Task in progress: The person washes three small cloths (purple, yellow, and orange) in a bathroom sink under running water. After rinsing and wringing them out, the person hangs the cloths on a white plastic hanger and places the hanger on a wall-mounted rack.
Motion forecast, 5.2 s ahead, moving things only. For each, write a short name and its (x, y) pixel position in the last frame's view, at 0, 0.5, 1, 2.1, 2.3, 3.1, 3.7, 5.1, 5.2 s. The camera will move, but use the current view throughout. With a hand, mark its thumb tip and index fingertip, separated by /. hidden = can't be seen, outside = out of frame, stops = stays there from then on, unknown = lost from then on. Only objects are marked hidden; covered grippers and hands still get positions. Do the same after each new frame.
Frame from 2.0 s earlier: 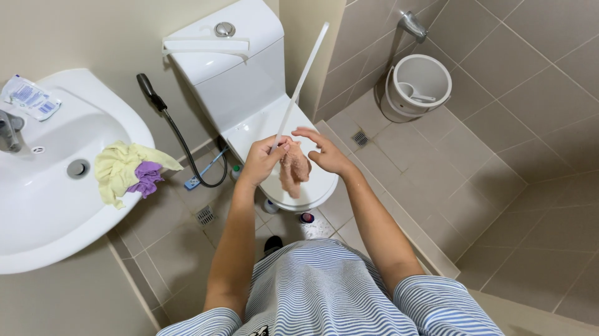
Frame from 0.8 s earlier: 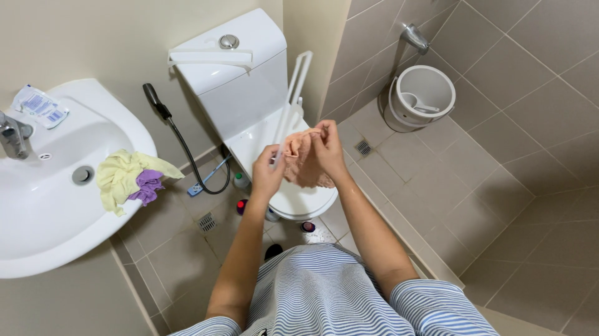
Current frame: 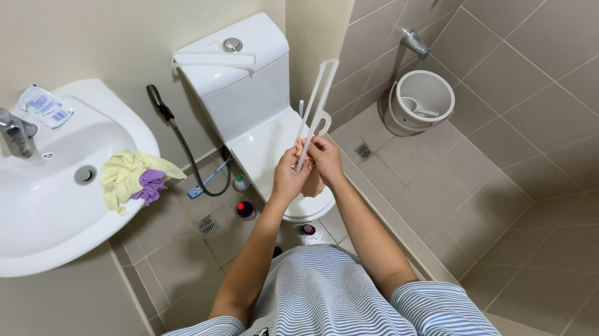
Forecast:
orange cloth: (310, 177) (306, 170) (304, 167) (323, 152) (321, 153) (315, 139) (307, 145) (314, 131) (308, 132)
white plastic hanger: (316, 112) (304, 117) (325, 115) (333, 124) (330, 126) (335, 141) (336, 123) (341, 144) (341, 143)
left hand: (308, 162)/(301, 148) (306, 155)/(306, 153) (302, 145)/(300, 141) (313, 132)/(319, 134) (311, 139)/(314, 137) (300, 123)/(306, 118) (282, 133)/(289, 125) (291, 112)/(297, 104) (279, 118)/(283, 112)
right hand: (307, 142)/(302, 142) (310, 144)/(304, 144) (316, 148)/(318, 146) (335, 151)/(331, 146) (338, 149)/(335, 152) (338, 155)/(337, 165) (340, 142)/(338, 153) (343, 156)/(341, 165) (344, 154)/(343, 166)

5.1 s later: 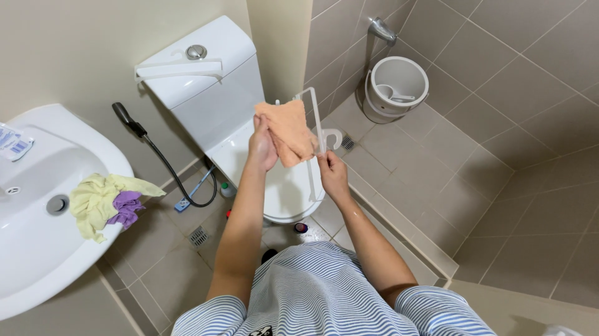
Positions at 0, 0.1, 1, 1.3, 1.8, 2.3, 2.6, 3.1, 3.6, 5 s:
orange cloth: (288, 132) (283, 134) (282, 126) (280, 143) (273, 157) (270, 154) (260, 164) (228, 146) (197, 150) (141, 170)
white plastic hanger: (316, 142) (316, 141) (299, 140) (295, 144) (287, 157) (284, 158) (268, 166) (245, 159) (215, 166) (141, 176)
pale yellow cloth: (100, 199) (100, 199) (100, 199) (100, 199) (100, 199) (100, 199) (100, 199) (100, 199) (100, 199) (69, 196)
left hand: (262, 115)/(268, 106) (251, 123)/(255, 116) (293, 149)/(288, 140) (267, 136)/(258, 120) (263, 125)/(263, 126) (252, 134)/(248, 123) (243, 133)/(244, 134) (237, 154)/(236, 152) (211, 175)/(209, 175) (36, 209)/(27, 203)
right hand: (320, 154)/(319, 163) (320, 151)/(321, 163) (304, 150)/(306, 161) (303, 156)/(306, 169) (292, 165)/(293, 176) (289, 162)/(290, 176) (273, 171)/(276, 182) (250, 163)/(254, 176) (216, 171)/(219, 182) (143, 205)/(144, 199)

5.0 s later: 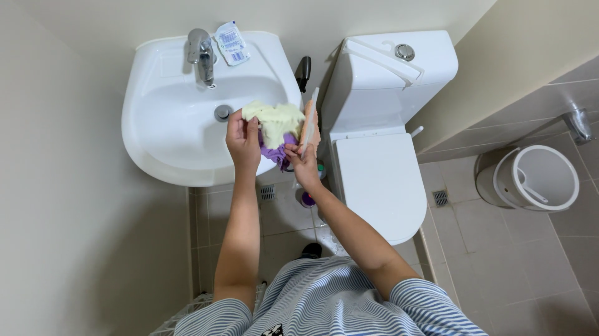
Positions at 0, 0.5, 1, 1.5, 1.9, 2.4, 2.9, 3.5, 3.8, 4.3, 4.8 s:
orange cloth: (311, 126) (309, 114) (328, 123) (402, 129) (456, 158) (536, 193) (540, 194) (495, 162) (549, 170) (569, 186) (522, 199)
white plastic hanger: (308, 131) (309, 133) (326, 133) (397, 145) (459, 166) (533, 197) (540, 197) (511, 184) (543, 175) (577, 195) (533, 203)
pale yellow cloth: (275, 121) (284, 113) (303, 107) (363, 137) (409, 178) (447, 197) (445, 200) (434, 207) (447, 205) (441, 198) (427, 206)
left hand: (254, 119)/(251, 110) (261, 101)/(259, 90) (288, 89)/(288, 82) (374, 117)/(371, 112) (426, 154)/(425, 151) (421, 192)/(422, 169) (425, 177)/(418, 176) (470, 189)/(465, 191) (434, 198)/(433, 193) (398, 178)/(395, 179) (413, 169)/(409, 173)
right hand: (293, 154)/(298, 150) (294, 154)/(298, 147) (305, 149)/(312, 142) (364, 156)/(377, 156) (421, 178)/(432, 181) (489, 204)/(498, 208) (496, 206)/(505, 206) (471, 197)/(480, 198) (491, 192)/(503, 195) (519, 199)/(528, 204) (492, 208)/(500, 212)

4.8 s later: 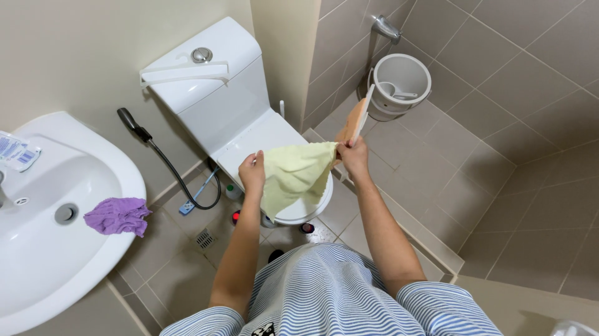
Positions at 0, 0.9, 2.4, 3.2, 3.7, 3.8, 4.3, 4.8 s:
orange cloth: (352, 123) (327, 116) (299, 118) (292, 117) (284, 121) (282, 123) (298, 120) (293, 107)
white plastic hanger: (360, 121) (333, 128) (316, 125) (308, 129) (302, 136) (304, 137) (287, 138) (292, 126)
pale yellow cloth: (295, 175) (306, 157) (312, 165) (309, 164) (307, 170) (308, 171) (330, 155) (288, 178)
left hand: (262, 152)/(265, 157) (307, 159)/(304, 149) (308, 147)/(310, 141) (307, 142)/(306, 136) (303, 136)/(304, 137) (305, 139)/(306, 137) (294, 141)/(295, 135) (297, 129)/(300, 122)
right hand: (338, 144)/(345, 143) (313, 150)/(319, 147) (325, 157)/(322, 152) (320, 162)/(312, 147) (321, 148)/(318, 143) (321, 150)/(321, 141) (366, 130)/(371, 120) (329, 161)/(334, 149)

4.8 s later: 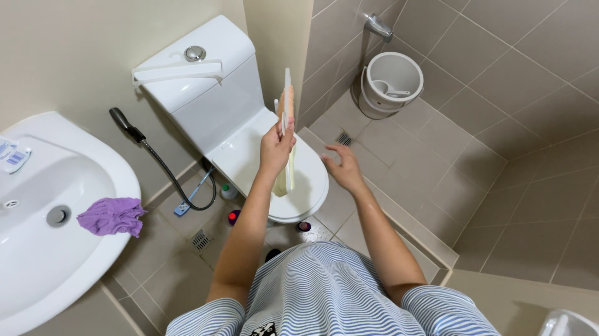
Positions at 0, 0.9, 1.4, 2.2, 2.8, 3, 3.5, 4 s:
orange cloth: (287, 105) (303, 112) (310, 111) (305, 111) (306, 116) (298, 133) (296, 156) (323, 74)
white plastic hanger: (286, 123) (286, 112) (299, 118) (292, 115) (292, 128) (283, 135) (284, 125) (310, 9)
pale yellow cloth: (284, 175) (298, 167) (284, 174) (287, 168) (267, 178) (254, 187) (242, 171) (270, 67)
left hand: (291, 126)/(294, 120) (286, 119)/(293, 114) (300, 121)/(307, 116) (291, 120)/(299, 116) (295, 137)/(303, 127) (283, 146)/(289, 133) (270, 132)/(271, 131) (296, 11)/(292, 1)
right hand: (324, 158)/(328, 146) (313, 152)/(313, 154) (296, 155)/(297, 154) (295, 152)/(297, 149) (303, 145)/(296, 131) (284, 154)/(281, 145) (337, 122)/(334, 114) (379, 50)/(370, 60)

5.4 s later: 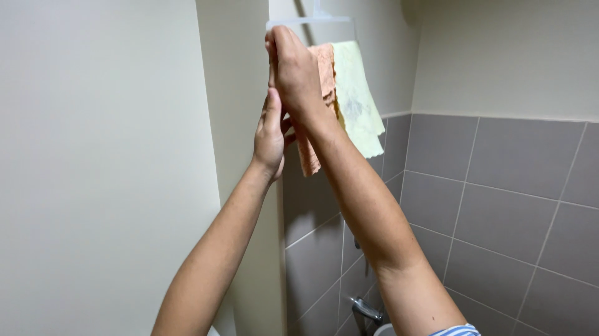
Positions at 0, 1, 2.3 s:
left hand: (270, 92)/(285, 81) (281, 58)/(279, 43) outside

